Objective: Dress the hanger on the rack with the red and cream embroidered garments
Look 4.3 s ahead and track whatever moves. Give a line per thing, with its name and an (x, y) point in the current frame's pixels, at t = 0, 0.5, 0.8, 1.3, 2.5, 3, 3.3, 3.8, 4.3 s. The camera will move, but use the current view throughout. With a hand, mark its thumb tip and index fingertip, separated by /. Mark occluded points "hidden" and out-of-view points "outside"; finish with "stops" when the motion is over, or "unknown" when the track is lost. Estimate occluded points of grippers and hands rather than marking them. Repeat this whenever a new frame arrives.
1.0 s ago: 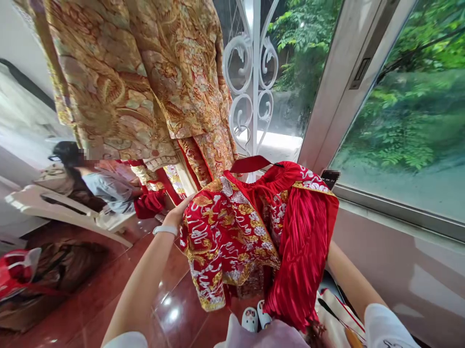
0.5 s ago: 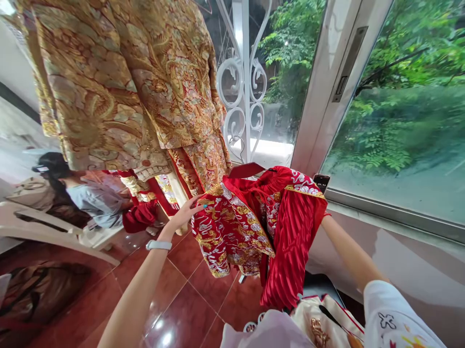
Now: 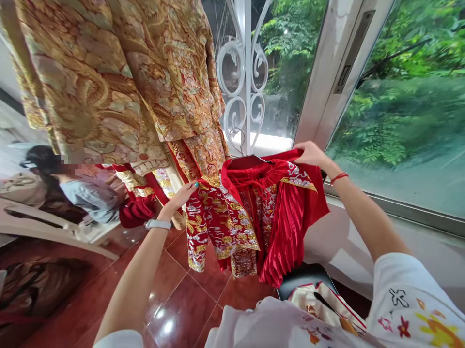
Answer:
red embroidered jacket: (246, 211) (243, 213) (239, 206) (240, 211) (245, 203) (245, 192) (245, 204) (246, 208) (245, 210)
left hand: (201, 184)/(204, 185) (200, 184)/(199, 177) (194, 195)/(191, 190) (205, 224)/(185, 222) (235, 261)/(226, 260) (240, 267)/(236, 266) (252, 283)/(250, 282) (252, 284)/(253, 278) (253, 285)/(255, 278)
right hand: (293, 161)/(294, 159) (300, 187)/(292, 179) (288, 190)/(283, 177) (270, 207)/(279, 195) (279, 244)/(281, 247) (265, 260)/(267, 263) (262, 289)/(258, 280) (258, 288)/(254, 276) (257, 288)/(253, 277)

